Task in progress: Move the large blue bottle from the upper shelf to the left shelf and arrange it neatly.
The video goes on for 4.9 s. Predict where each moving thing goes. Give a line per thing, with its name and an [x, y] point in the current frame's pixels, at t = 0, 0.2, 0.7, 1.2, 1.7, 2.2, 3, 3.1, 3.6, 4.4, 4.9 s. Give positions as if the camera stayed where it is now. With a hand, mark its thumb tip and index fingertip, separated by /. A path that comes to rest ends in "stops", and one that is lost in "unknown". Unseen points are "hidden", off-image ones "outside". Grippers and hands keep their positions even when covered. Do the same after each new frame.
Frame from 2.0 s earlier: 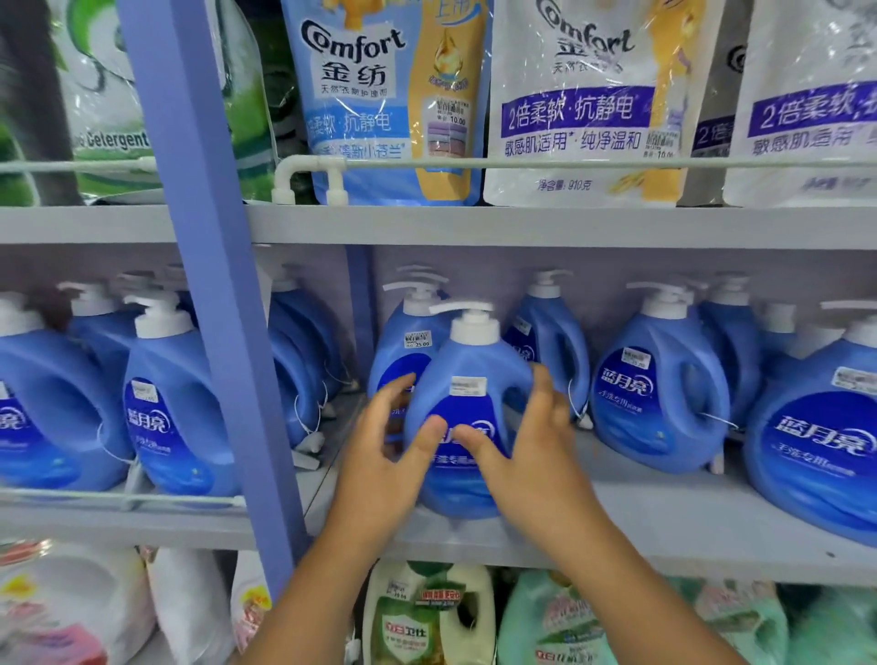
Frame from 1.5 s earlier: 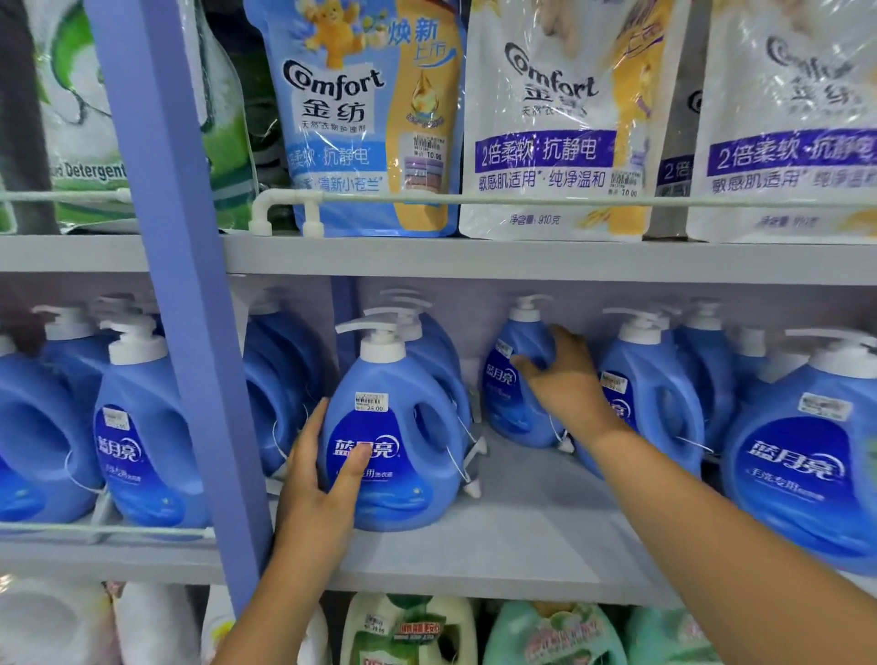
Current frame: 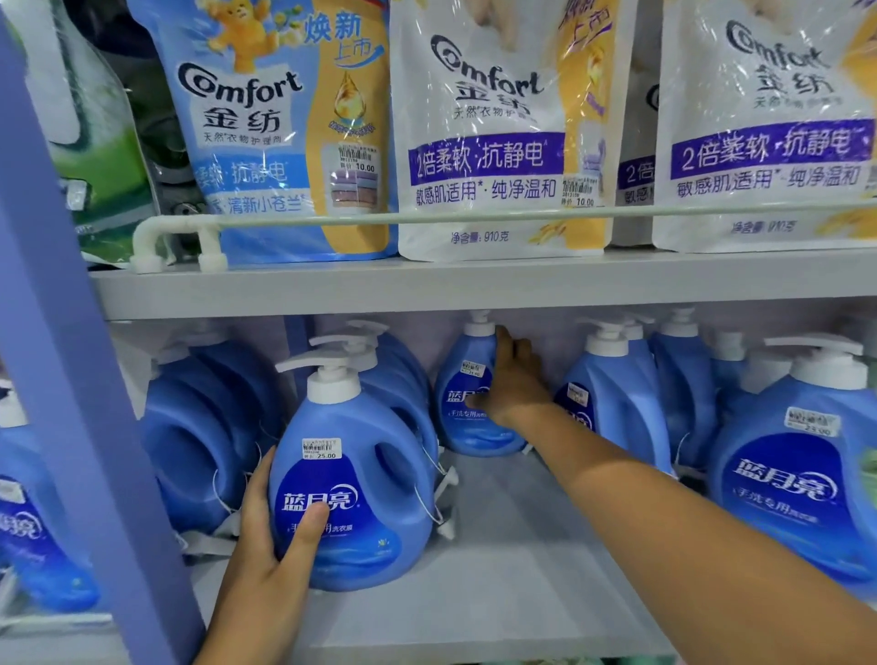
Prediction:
large blue pump bottle: [480, 392] [480, 392] [483, 391] [483, 396] [485, 392] [503, 375] [503, 375] [503, 375] hidden hidden hidden
large blue pump bottle: [612, 407] [612, 407] [612, 407] [612, 407] [612, 407] [626, 443] [560, 432] [540, 419] [517, 408] [534, 368] [534, 368]
large blue pump bottle: [806, 469] [806, 469] [806, 469] [806, 469] [806, 469] [806, 469] [876, 486] [855, 482] [715, 487] [541, 439] [524, 439]
large blue pump bottle: [647, 377] [647, 377] [647, 377] [647, 377] [647, 377] [647, 377] [647, 377] [647, 377] [647, 377] [637, 401] [657, 432]
left hand: [322, 500]/[283, 445] [321, 497]/[281, 444] [321, 499]/[286, 444] [319, 500]/[286, 446] [322, 499]/[285, 445] [482, 523]/[482, 483] [560, 457]/[470, 397] [546, 449]/[457, 392] [520, 439]/[449, 395] [554, 484]/[488, 402] [535, 492]/[481, 417]
right hand: [467, 399]/[498, 326] [469, 396]/[497, 324] [468, 301]/[475, 299] [470, 305]/[484, 321] [470, 371]/[501, 332] [588, 416]/[627, 385] outside [860, 548]/[868, 460] [741, 546]/[729, 458] [629, 383]/[648, 362] [632, 404]/[673, 367]

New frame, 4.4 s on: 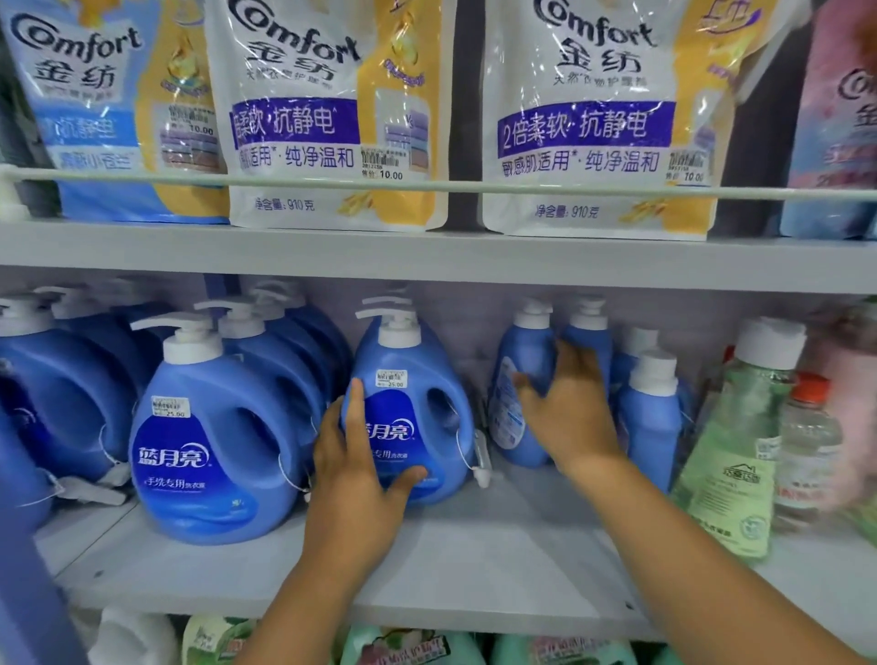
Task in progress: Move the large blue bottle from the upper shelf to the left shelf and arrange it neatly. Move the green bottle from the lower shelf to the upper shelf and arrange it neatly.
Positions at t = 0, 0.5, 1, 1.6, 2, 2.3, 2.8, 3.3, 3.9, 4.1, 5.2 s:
large blue pump bottle: [408, 418] [396, 418] [421, 384] [421, 384] [421, 384] [421, 384] [421, 384] [421, 384] hidden hidden hidden
large blue pump bottle: [523, 391] [535, 422] [514, 473] [380, 454] stops
large blue pump bottle: [589, 350] [589, 350] [589, 350] [582, 390] [574, 383] [537, 421] [557, 460] [542, 465] [552, 468] stops
green bottle with white pump: [740, 446] [740, 446] [740, 446] [740, 446] [740, 446] [740, 446] [740, 446] [740, 446] [740, 446] [741, 443] outside
left hand: [423, 464]/[351, 377] [405, 470]/[351, 392] [525, 533]/[470, 441] [416, 498]/[328, 404] [412, 502]/[315, 410] [409, 500]/[314, 412] [413, 500]/[318, 414] [409, 502]/[316, 417] [797, 497]/[730, 432] [825, 498]/[726, 431] outside
right hand: [520, 372]/[547, 353] [514, 393]/[564, 359] [510, 518]/[548, 398] [555, 408]/[577, 382] [571, 372]/[593, 340] [577, 416]/[575, 373] [595, 424]/[581, 379] [583, 424]/[570, 380] outside outside outside

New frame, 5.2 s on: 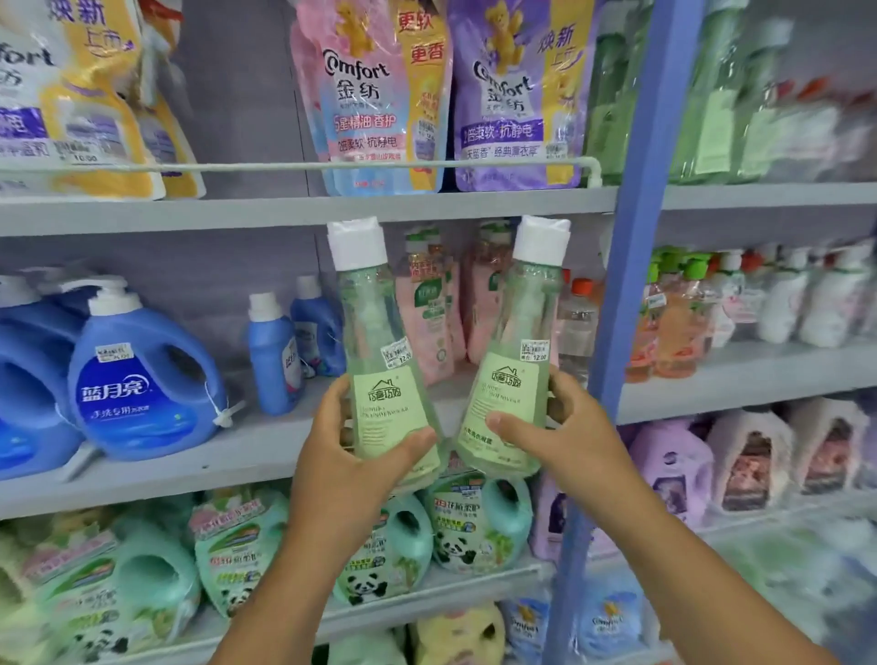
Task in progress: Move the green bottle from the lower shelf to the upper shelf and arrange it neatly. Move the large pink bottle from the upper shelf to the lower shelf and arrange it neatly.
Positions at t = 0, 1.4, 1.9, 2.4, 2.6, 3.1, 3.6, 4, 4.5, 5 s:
green bottle with white pump: [384, 363] [819, 86] [757, 107] stops
green bottle with white pump: [517, 357] outside [819, 109] [803, 112] [802, 113] [809, 110] stops
left hand: [430, 436]/[367, 372] outside/[812, 78] [819, 140]/[758, 106] [831, 119]/[776, 86] [707, 101]/[672, 76] [685, 135]/[636, 89] [821, 103]/[800, 56] outside outside outside
right hand: [490, 421]/[512, 373] outside [827, 140]/[808, 127] [817, 139]/[792, 127] [816, 144]/[788, 131] [810, 149]/[792, 136] [876, 110]/[863, 91] outside outside outside

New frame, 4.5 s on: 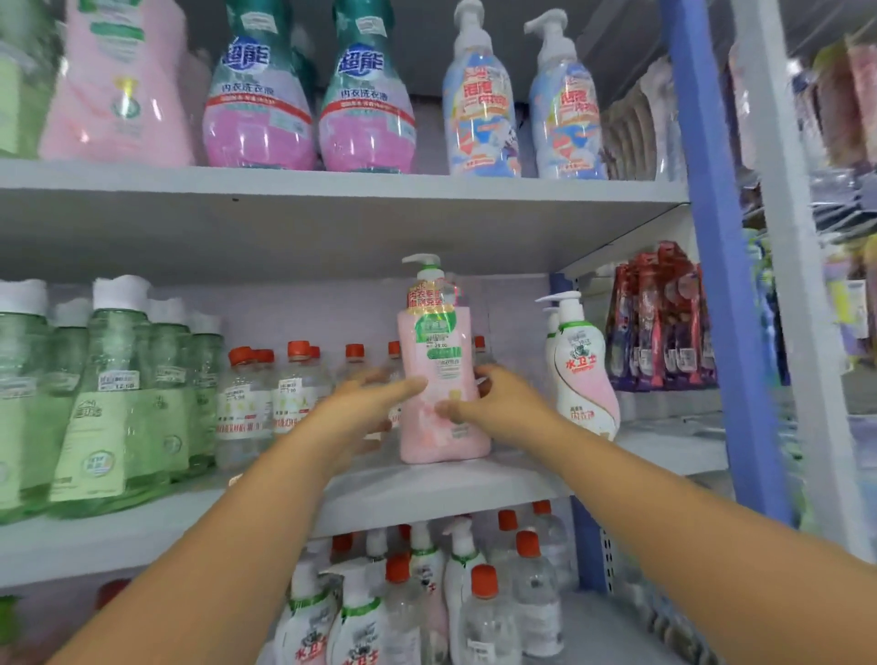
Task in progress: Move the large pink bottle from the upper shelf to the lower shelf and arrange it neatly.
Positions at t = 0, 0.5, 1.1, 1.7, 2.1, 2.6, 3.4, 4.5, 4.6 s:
large pink pump bottle: [440, 374] [385, 383] [373, 381] [112, 395] hidden hidden outside outside outside
large pink pump bottle: [445, 367] [457, 370] [470, 371] [345, 394] hidden hidden outside outside outside
left hand: [435, 380]/[394, 372] [389, 402]/[356, 371] [391, 394]/[345, 365] [97, 456]/[52, 347] unknown
right hand: [435, 411]/[450, 385] [437, 387]/[468, 372] [452, 395]/[467, 369] [313, 447]/[336, 394] unknown

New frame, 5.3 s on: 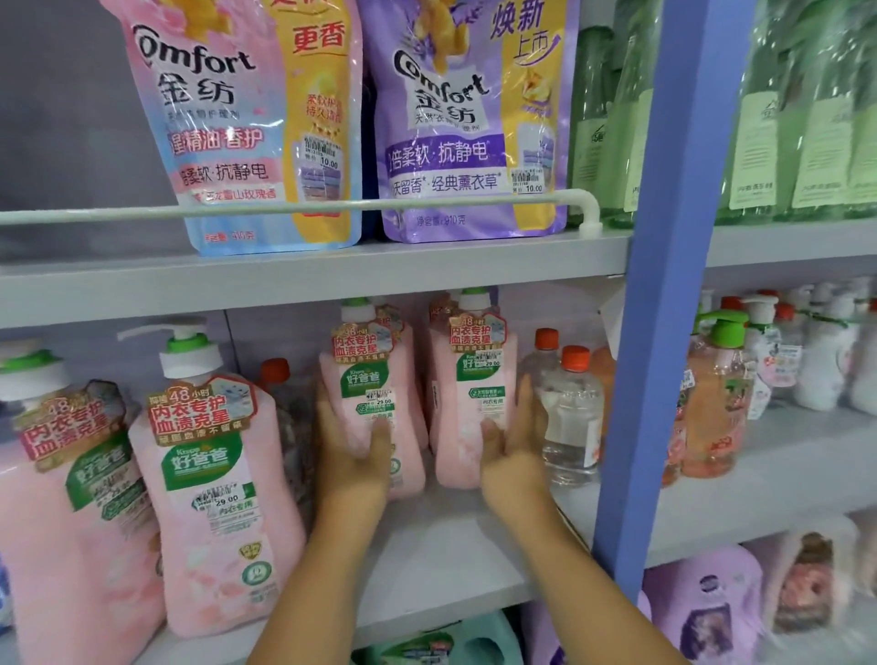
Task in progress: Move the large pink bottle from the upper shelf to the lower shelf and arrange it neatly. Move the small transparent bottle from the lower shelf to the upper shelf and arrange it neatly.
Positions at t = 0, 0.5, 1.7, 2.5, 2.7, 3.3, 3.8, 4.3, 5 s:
large pink pump bottle: [68, 535] [68, 535] [119, 537] [388, 440] [386, 435] [379, 410] stops
large pink pump bottle: [217, 494] [217, 494] [294, 490] [502, 429] [496, 424] [498, 423] [493, 404] stops
large pink pump bottle: [474, 398] [473, 394] [455, 409] hidden hidden hidden hidden hidden hidden
small clear bottle with red cap: hidden hidden hidden [262, 462] [262, 462] [262, 462] [198, 499] [147, 547] [353, 514]
small clear bottle with red cap: [285, 418] [285, 418] [285, 418] [285, 418] [285, 418] [285, 418] [285, 418] [259, 465] [457, 502]
left hand: [390, 412]/[327, 380] [419, 434]/[354, 384] [139, 598]/[70, 538] [383, 490]/[364, 429] [397, 515]/[350, 432] [355, 509]/[331, 450] [233, 511]/[176, 458] [167, 573]/[122, 505] [379, 537]/[343, 477]
right hand: [477, 421]/[524, 378] [446, 447]/[500, 392] [271, 559]/[325, 452] [479, 483]/[548, 405] [466, 494]/[541, 397] [463, 498]/[537, 409] [251, 456]/[284, 397] [235, 491]/[251, 464] [421, 537]/[477, 454]

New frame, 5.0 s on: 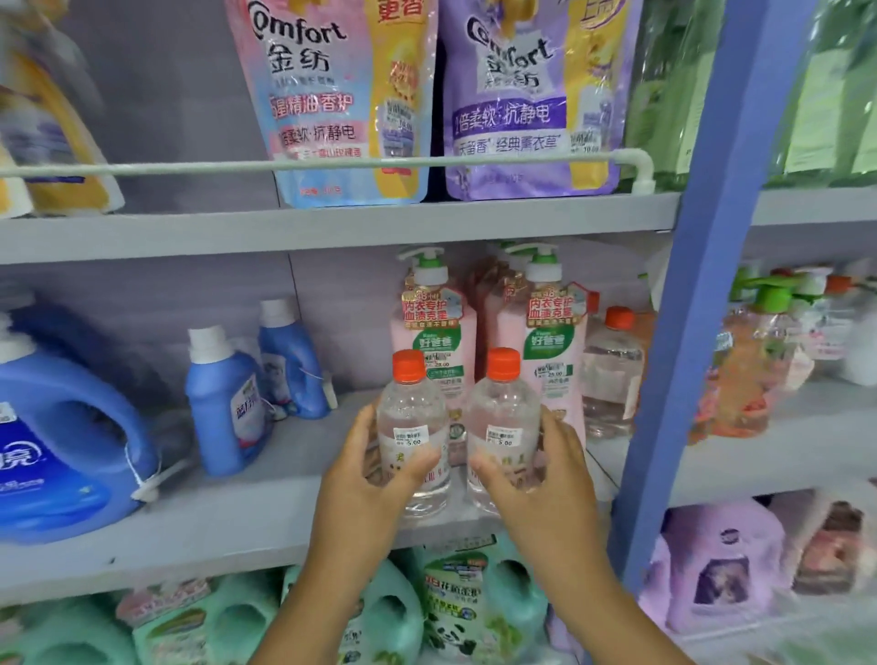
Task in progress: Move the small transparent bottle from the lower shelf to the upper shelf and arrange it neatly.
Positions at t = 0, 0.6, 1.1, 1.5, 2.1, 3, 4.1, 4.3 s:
small clear bottle with red cap: [412, 436] [414, 433] [414, 433] [414, 433] [414, 433] [414, 433] [428, 482] [497, 526]
small clear bottle with red cap: [502, 432] [504, 435] [504, 435] [504, 435] [504, 435] [504, 435] [518, 468] [602, 510]
small blue bottle with white cap: [227, 404] [224, 396] [228, 428] [215, 457] [250, 443] [242, 426] [288, 446] [288, 446]
small blue bottle with white cap: [292, 363] [292, 363] [283, 348] [275, 358] [281, 374] stops
left hand: [435, 454]/[406, 403] [253, 424]/[186, 401] [227, 456]/[184, 430] [198, 505]/[165, 454] [229, 476]/[214, 415] [240, 451]/[226, 413] [468, 516]/[405, 460] [553, 574]/[472, 505]
right hand: [471, 455]/[520, 394] [332, 502]/[346, 437] [265, 368]/[284, 361] [256, 396]/[264, 379] [240, 428]/[298, 374] [241, 441]/[273, 378] [492, 510]/[536, 444] [582, 566]/[627, 479]

